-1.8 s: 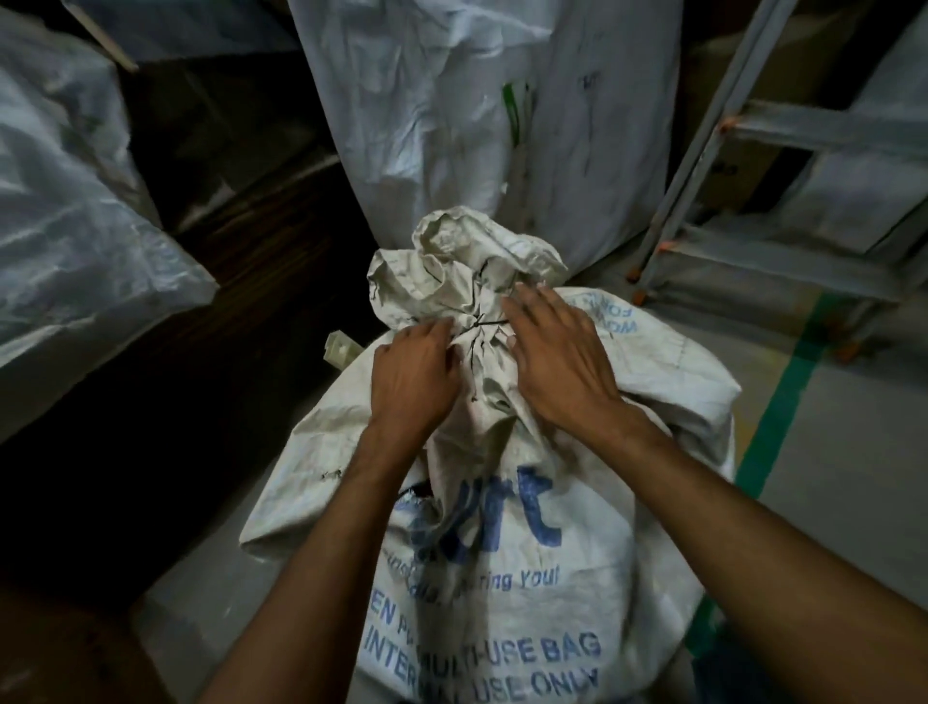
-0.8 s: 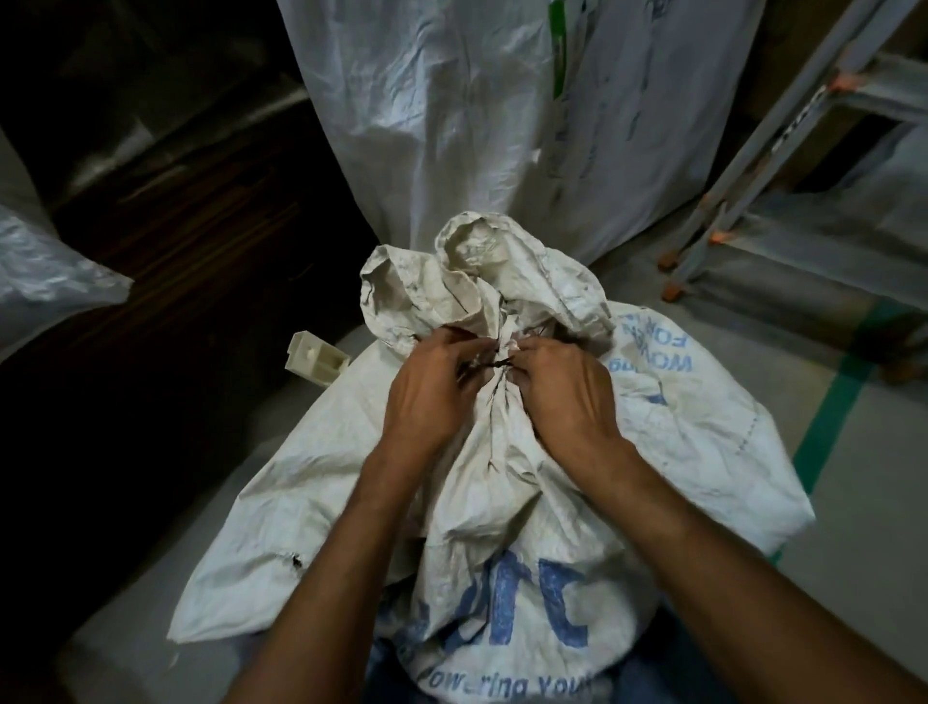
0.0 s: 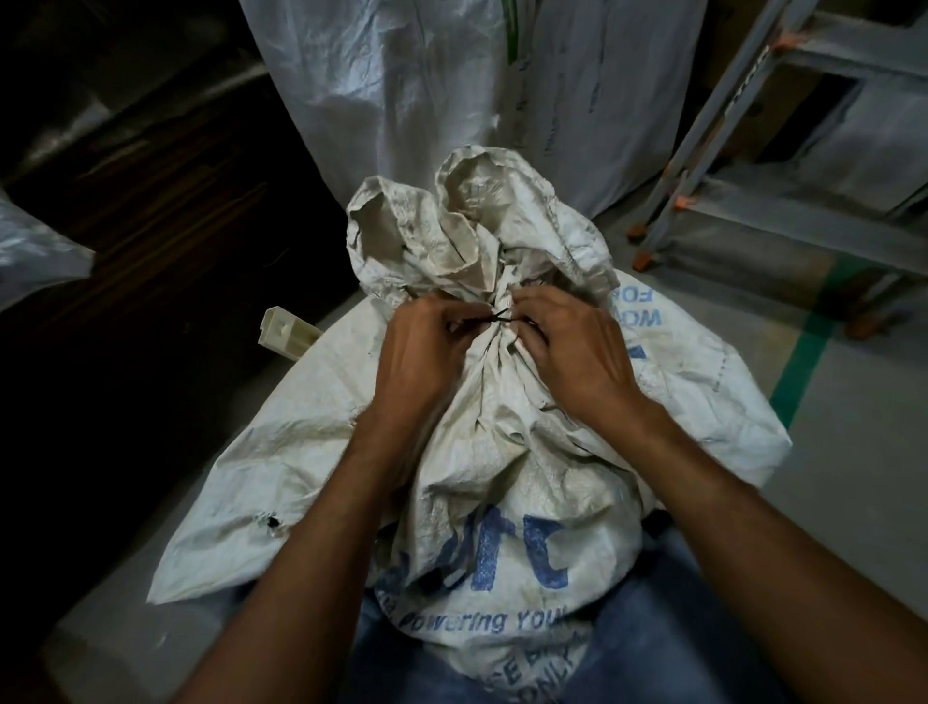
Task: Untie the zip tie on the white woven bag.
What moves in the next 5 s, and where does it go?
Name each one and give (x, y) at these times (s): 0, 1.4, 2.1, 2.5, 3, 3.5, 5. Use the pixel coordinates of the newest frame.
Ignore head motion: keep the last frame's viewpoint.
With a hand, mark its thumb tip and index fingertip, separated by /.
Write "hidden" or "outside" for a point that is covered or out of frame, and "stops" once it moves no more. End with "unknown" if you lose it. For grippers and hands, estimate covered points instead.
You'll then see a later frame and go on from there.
white woven bag with blue print: (486, 428) (484, 416) (479, 415) (481, 409) (487, 423) (502, 430) (502, 430)
black zip tie: (497, 316) (498, 309) (481, 314) (526, 301) (516, 272) (608, 445) hidden
left hand: (487, 322)/(492, 304) (491, 313)/(485, 311) (474, 313)/(471, 317) (440, 307)/(438, 309) (471, 290)/(462, 281) (509, 388)/(506, 345) unknown
right hand: (518, 320)/(513, 310) (509, 301)/(506, 296) (491, 317)/(496, 305) (534, 301)/(536, 295) (524, 269)/(523, 266) (662, 354)/(665, 353) unknown

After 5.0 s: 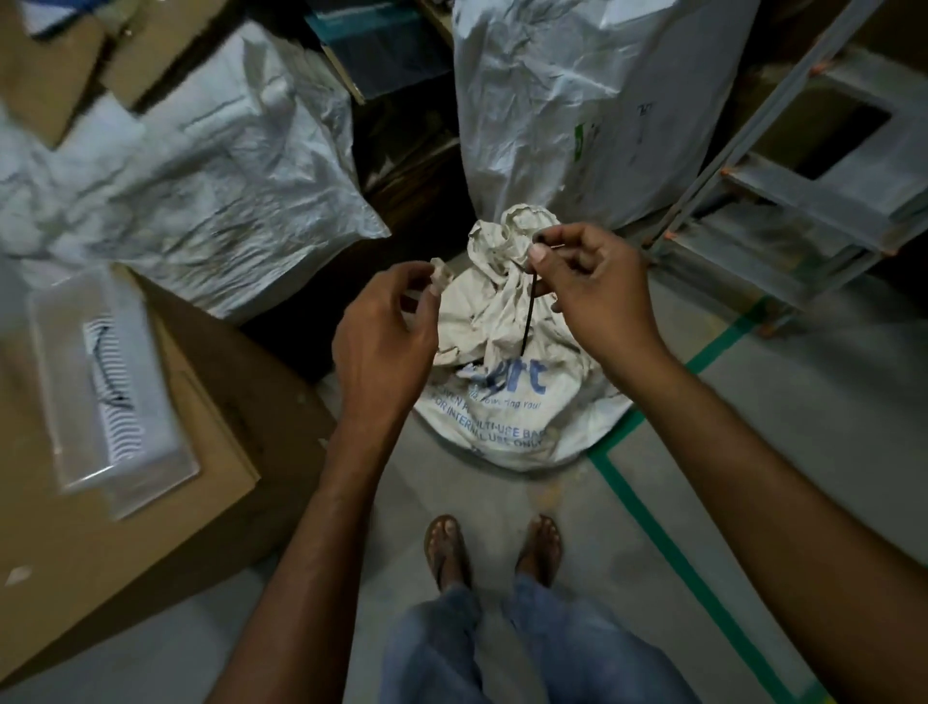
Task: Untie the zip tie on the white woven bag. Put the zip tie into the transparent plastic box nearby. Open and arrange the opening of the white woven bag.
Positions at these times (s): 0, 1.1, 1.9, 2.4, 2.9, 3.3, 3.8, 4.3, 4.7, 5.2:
white woven bag with blue print: (508, 356) (508, 356) (508, 356) (508, 356) (508, 356) (508, 356) (508, 356) (523, 348) (520, 348) (532, 323)
black zip tie: (529, 308) (8, 390) (7, 390) hidden hidden hidden hidden hidden hidden hidden
left hand: (432, 280)/(430, 262) outside outside outside/(9, 368) (420, 425)/(405, 383) (522, 368)/(517, 324) (524, 327)/(519, 299) (520, 293)/(511, 283) (526, 291)/(516, 285) (535, 285)/(532, 283)
right hand: (540, 250)/(540, 244) (8, 296)/outside (61, 313)/(69, 312) (120, 381)/(127, 350) (488, 434)/(495, 394) (597, 383)/(614, 337) (567, 338)/(576, 304) (542, 300)/(551, 276) (532, 291)/(545, 274) (554, 293)/(557, 266)

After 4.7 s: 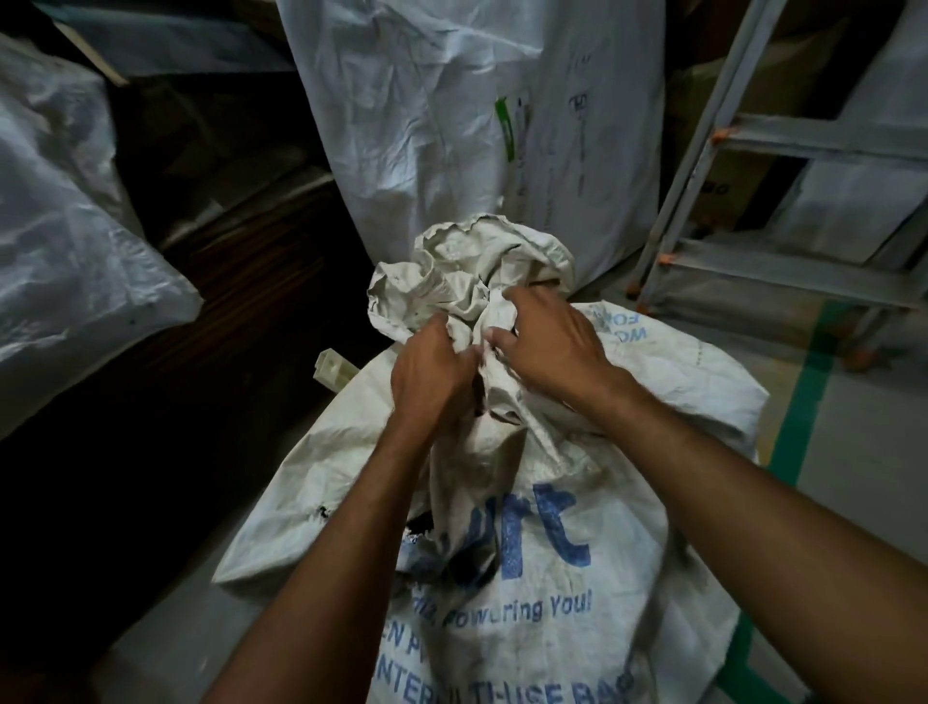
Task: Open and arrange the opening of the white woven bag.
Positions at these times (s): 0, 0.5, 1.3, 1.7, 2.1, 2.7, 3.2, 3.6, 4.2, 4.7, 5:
white woven bag with blue print: (500, 464) (509, 382) (532, 271) (555, 202) outside hidden hidden hidden hidden hidden hidden
left hand: (481, 339)/(459, 338) (491, 266)/(483, 276) outside/(498, 101) (533, 68)/outside unknown
right hand: (492, 337)/(508, 304) (543, 287)/(531, 228) (643, 52)/outside outside unknown

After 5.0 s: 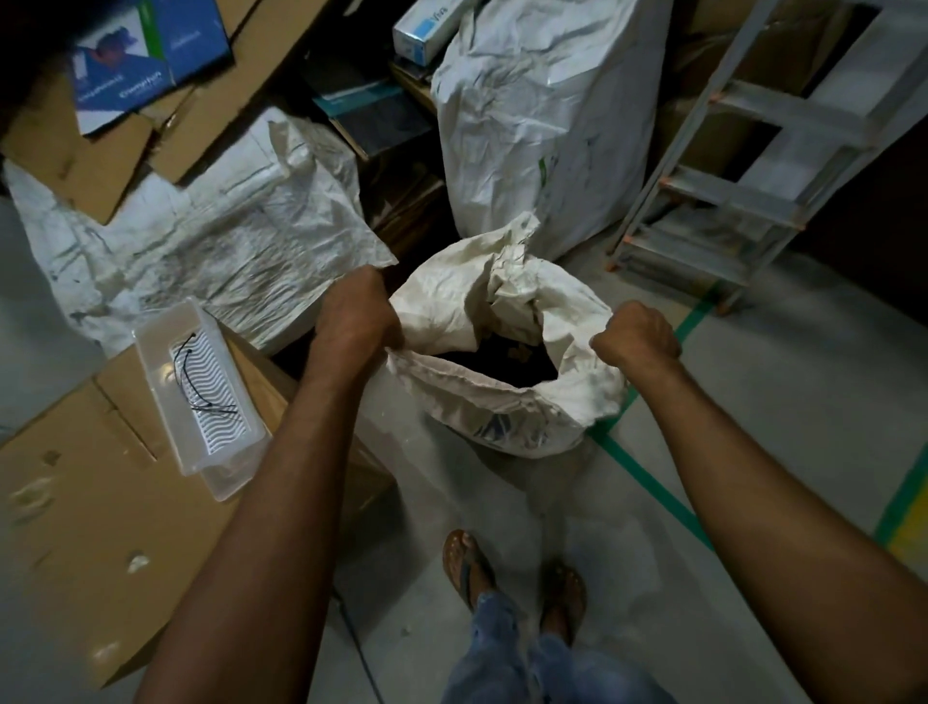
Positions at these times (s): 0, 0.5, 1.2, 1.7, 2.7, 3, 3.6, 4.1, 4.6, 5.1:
white woven bag with blue print: (505, 341) (527, 353) (542, 355) (537, 355) (567, 328) (598, 299) (547, 339) (560, 355) (536, 305) (501, 309)
left hand: (400, 347)/(390, 319) (406, 333)/(411, 319) (488, 346)/(492, 311) (480, 344)/(478, 308) (470, 273)/(488, 246) (434, 237)/(462, 183) (454, 286)/(481, 222) (458, 314)/(505, 252) (393, 231)/(414, 160) (381, 223)/(410, 159)
right hand: (600, 345)/(618, 327) (602, 376)/(621, 361) (566, 388)/(589, 346) (545, 390)/(582, 363) (681, 285)/(675, 269) (862, 216)/(852, 187) (650, 316)/(653, 256) (510, 257)/(468, 239) (510, 154)/(524, 149) (506, 219)/(498, 202)

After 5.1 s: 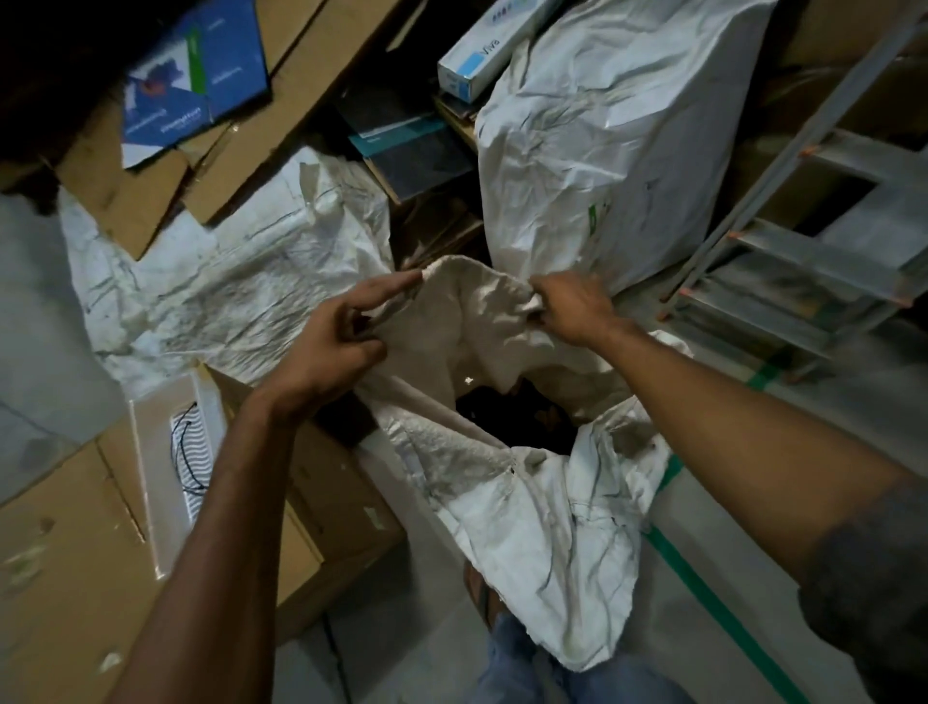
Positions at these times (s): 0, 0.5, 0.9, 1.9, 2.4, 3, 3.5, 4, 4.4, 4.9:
white woven bag with blue print: (519, 443) (522, 379) (528, 449) (516, 465) (532, 441) (542, 444) (566, 431) (618, 422) (595, 415) (582, 414)
left hand: (378, 353)/(418, 280) (386, 280)/(411, 204) (430, 360)/(432, 305) (443, 366)/(458, 335) (453, 334)/(459, 297) (501, 328)/(508, 281) (534, 352)/(529, 335) (597, 351)/(619, 327) (605, 375)/(596, 341) (569, 384)/(578, 384)
right hand: (538, 315)/(531, 292) (531, 178)/(515, 158) (566, 380)/(560, 351) (520, 422)/(528, 384) (481, 476)/(562, 418) (485, 370)/(556, 360) (687, 380)/(659, 365) (685, 385)/(676, 391) (632, 402)/(630, 385) (643, 402)/(642, 383)

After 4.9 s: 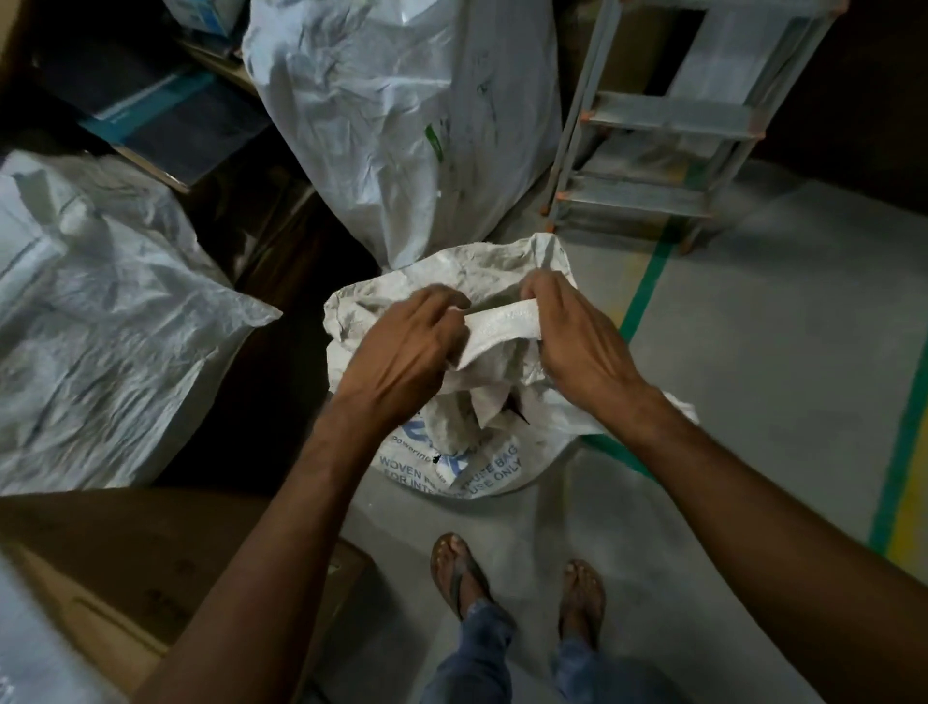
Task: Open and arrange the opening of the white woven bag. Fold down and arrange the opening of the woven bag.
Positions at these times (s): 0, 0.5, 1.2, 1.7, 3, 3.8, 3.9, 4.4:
white woven bag with blue print: (471, 370) (484, 402) (480, 419) (483, 436) (497, 429) (500, 446) (496, 445) (490, 450)
left hand: (440, 340)/(452, 335) (478, 409)/(468, 364) (488, 424)/(468, 418) (451, 394)/(464, 378) (476, 397)/(489, 360) (446, 427)/(477, 406) (440, 433)/(464, 404) (434, 426)/(476, 394)
right hand: (537, 328)/(527, 305) (524, 411)/(517, 374) (522, 388)/(517, 391) (502, 407)/(502, 393) (534, 380)/(522, 364) (542, 421)/(522, 400) (545, 405)/(533, 389) (520, 453)/(499, 398)

